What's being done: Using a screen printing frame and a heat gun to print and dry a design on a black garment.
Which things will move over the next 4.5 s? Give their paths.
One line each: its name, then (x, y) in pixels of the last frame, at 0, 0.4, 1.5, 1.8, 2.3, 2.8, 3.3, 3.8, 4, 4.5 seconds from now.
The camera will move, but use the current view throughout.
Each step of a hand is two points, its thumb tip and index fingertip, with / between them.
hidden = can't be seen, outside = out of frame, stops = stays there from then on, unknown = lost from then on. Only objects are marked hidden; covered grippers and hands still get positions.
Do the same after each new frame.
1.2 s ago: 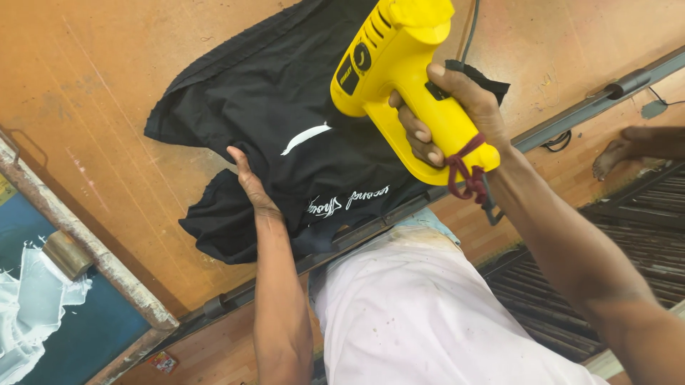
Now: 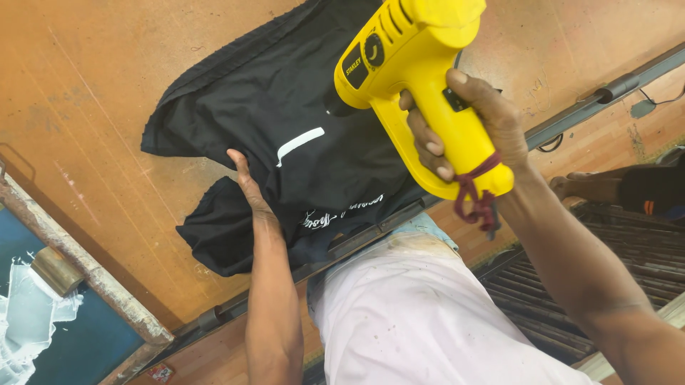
yellow heat gun: (420, 75) (413, 76) (386, 82) (389, 84) (400, 89) (397, 80) (387, 100) (366, 105) (359, 107) (338, 113)
black printed garment: (300, 139) (301, 138) (294, 138) (294, 138) (294, 140) (294, 141) (290, 143) (283, 151) stops
left hand: (227, 154)/(260, 132) (230, 152)/(260, 132) (210, 149)/(251, 125) (209, 148)/(252, 123) (213, 143)/(258, 122) (213, 141)/(254, 121) (201, 140)/(256, 120) (185, 153)/(235, 121) (179, 155)/(224, 122) (167, 165)/(215, 130)
right hand: (456, 72)/(408, 112) (451, 76)/(405, 112) (425, 82)/(379, 123) (431, 84)/(382, 126) (444, 88)/(393, 131) (445, 84)/(390, 126) (438, 101)/(382, 146) (414, 100)/(361, 147) (406, 102)/(355, 149) (382, 110)/(336, 156)

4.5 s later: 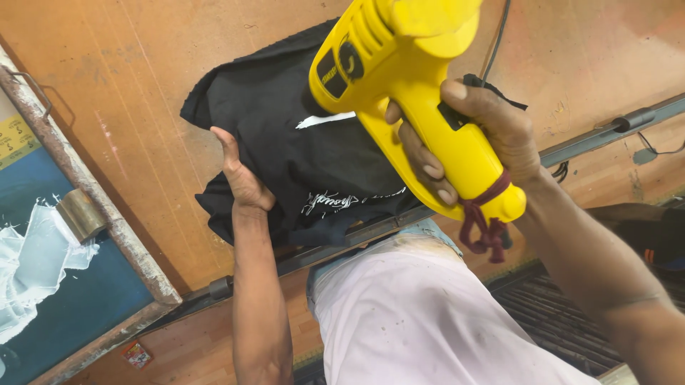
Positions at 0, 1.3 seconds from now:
yellow heat gun: (412, 81) (511, 69)
right hand: (459, 80)/(397, 126) (552, 98)/(491, 83)

